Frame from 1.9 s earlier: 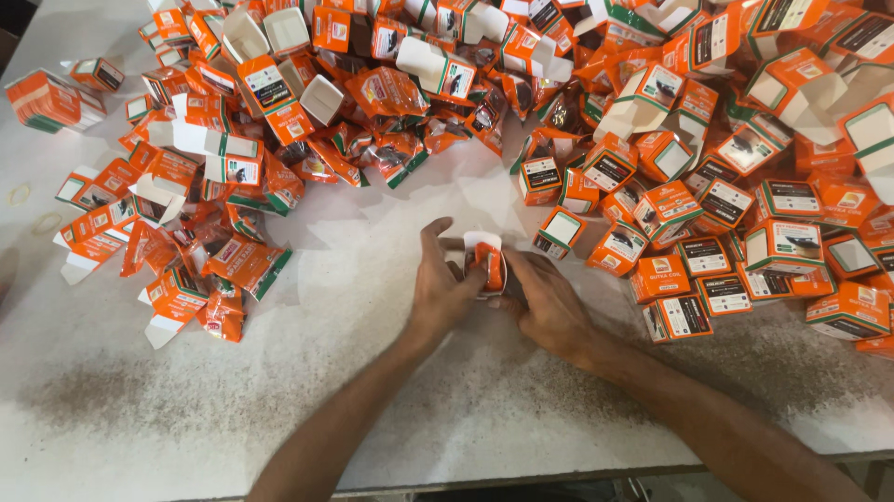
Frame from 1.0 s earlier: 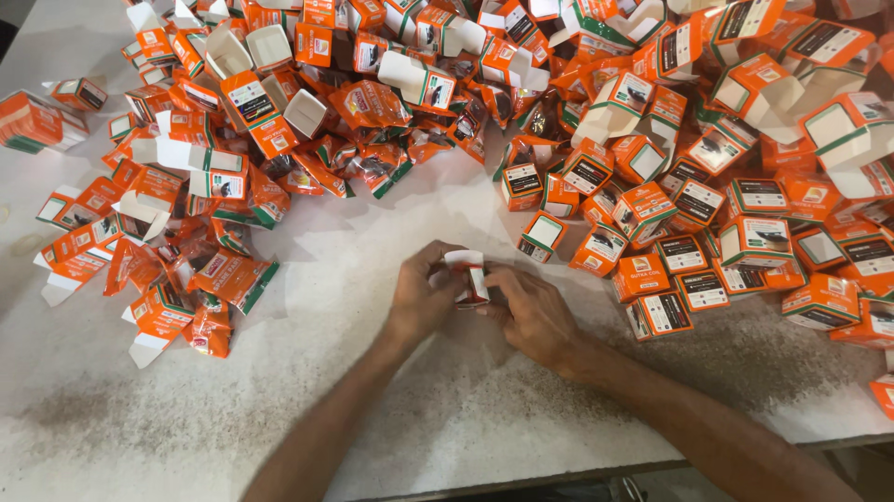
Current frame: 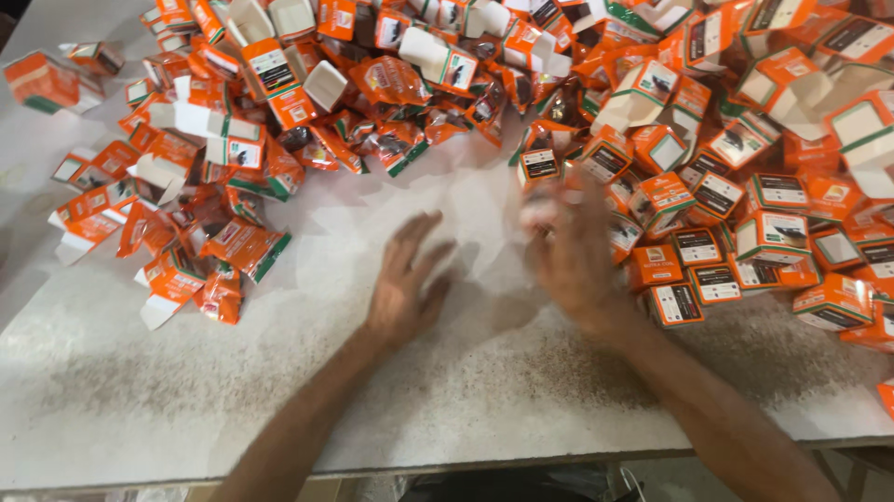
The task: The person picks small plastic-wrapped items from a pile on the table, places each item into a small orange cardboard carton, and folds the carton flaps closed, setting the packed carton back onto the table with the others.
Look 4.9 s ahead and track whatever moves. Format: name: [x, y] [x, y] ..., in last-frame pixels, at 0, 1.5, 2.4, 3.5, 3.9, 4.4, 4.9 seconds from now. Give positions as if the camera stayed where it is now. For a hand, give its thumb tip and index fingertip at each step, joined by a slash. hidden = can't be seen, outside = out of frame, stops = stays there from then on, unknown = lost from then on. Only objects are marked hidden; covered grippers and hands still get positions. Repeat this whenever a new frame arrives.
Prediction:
small orange carton: [548, 206] [596, 193] stops
small orange carton: [324, 86] [479, 264] [476, 272] [479, 278] [490, 278] [605, 148] [651, 171]
small orange carton: hidden hidden hidden [362, 137] [362, 137] [362, 137] [499, 237]
orange plastic-wrapped item: [398, 146] [385, 232] [482, 275] hidden hidden hidden hidden
left hand: [448, 269]/[452, 238] [393, 242]/[384, 217] [469, 270]/[473, 255] [466, 286]/[477, 256] [483, 300]/[480, 279] [379, 163]/[347, 114] [432, 218]/[443, 183]
right hand: [521, 238]/[543, 197] [484, 295]/[491, 237] [483, 306]/[481, 261] [480, 297]/[496, 264] [486, 301]/[498, 259] [518, 237]/[564, 185] [494, 266]/[509, 222]

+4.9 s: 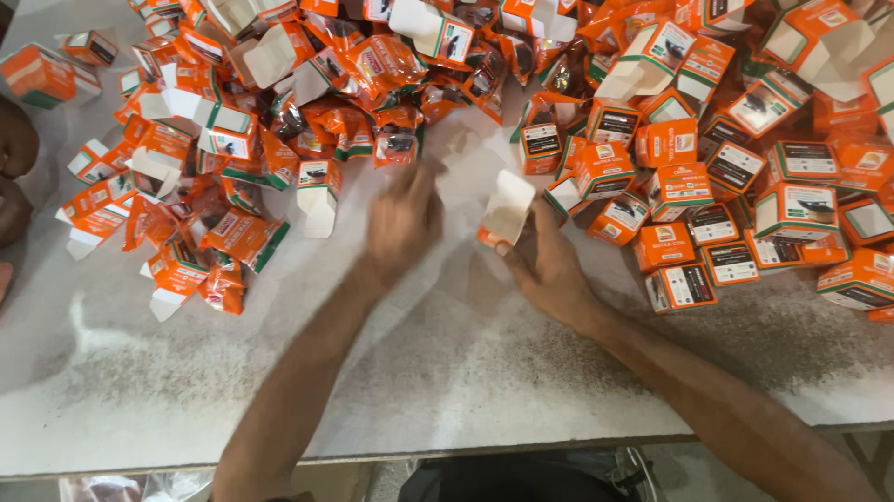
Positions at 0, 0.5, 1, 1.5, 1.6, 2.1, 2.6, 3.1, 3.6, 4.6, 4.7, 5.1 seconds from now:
small orange carton: [504, 216] [479, 244] [483, 241] [479, 242] [478, 241] [480, 245] [485, 248] [489, 233] [622, 81] stops
small orange carton: [319, 187] [319, 187] [319, 187] [319, 187] [319, 187] [319, 187] [319, 187] [319, 187] [482, 255] [497, 265] [483, 245] [477, 244]
orange plastic-wrapped item: [395, 142] [428, 201] [488, 250] [478, 241] [477, 239] hidden hidden hidden hidden hidden hidden hidden
orange plastic-wrapped item: hidden [356, 149] [356, 149] [356, 149] [356, 149] [356, 149] [356, 149] [356, 149] [356, 149] [482, 266] [481, 267] [487, 261]
left hand: [434, 199]/[444, 163] [430, 220]/[428, 186] [474, 267]/[482, 234] [487, 240]/[473, 223] [487, 238]/[478, 225] [477, 238]/[478, 230] [483, 265]/[478, 251] [440, 269]/[442, 239] [436, 246]/[456, 226] [472, 284]/[471, 264] [477, 276]/[486, 252] [488, 250]/[474, 222]
right hand: [499, 248]/[514, 201] [493, 277]/[494, 233] [495, 279]/[493, 233] [499, 273]/[497, 222] [502, 271]/[495, 224] [499, 271]/[491, 235] [492, 270]/[504, 229] [502, 246]/[500, 204] [476, 279]/[489, 205] [501, 285]/[485, 243] [503, 282]/[489, 241] [492, 284]/[489, 236]

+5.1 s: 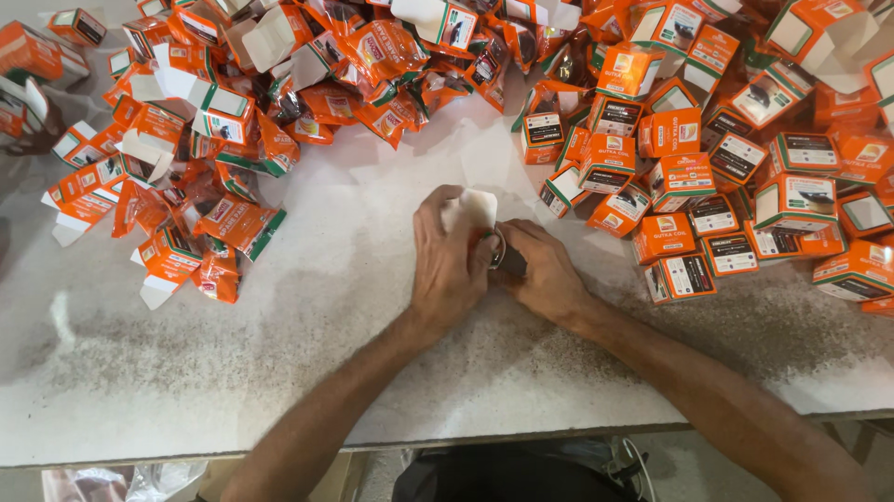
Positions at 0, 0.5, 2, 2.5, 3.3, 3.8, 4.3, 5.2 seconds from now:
small orange carton: [478, 234] [475, 243] [577, 102] [566, 107] stops
small orange carton: [446, 25] [446, 25] [446, 25] [470, 50] [484, 240] [483, 234] [474, 243] [484, 252]
orange plastic-wrapped item: [490, 250] [474, 241] hidden hidden hidden hidden hidden hidden
orange plastic-wrapped item: [390, 121] [390, 121] [390, 121] [409, 149] [432, 183] [487, 239] [481, 243] hidden
left hand: [489, 241]/[475, 212] [466, 249]/[482, 228] [429, 180]/[419, 140] [472, 33]/outside [431, 195]/[436, 170] [473, 264]/[481, 230] [470, 238]/[449, 217] [468, 262]/[482, 235]
right hand: [491, 276]/[489, 227] [497, 279]/[484, 235] [531, 192]/[594, 134] [496, 243]/[513, 187] [491, 268]/[495, 209] [493, 271]/[491, 218] [488, 273]/[491, 221] [490, 272]/[497, 240]

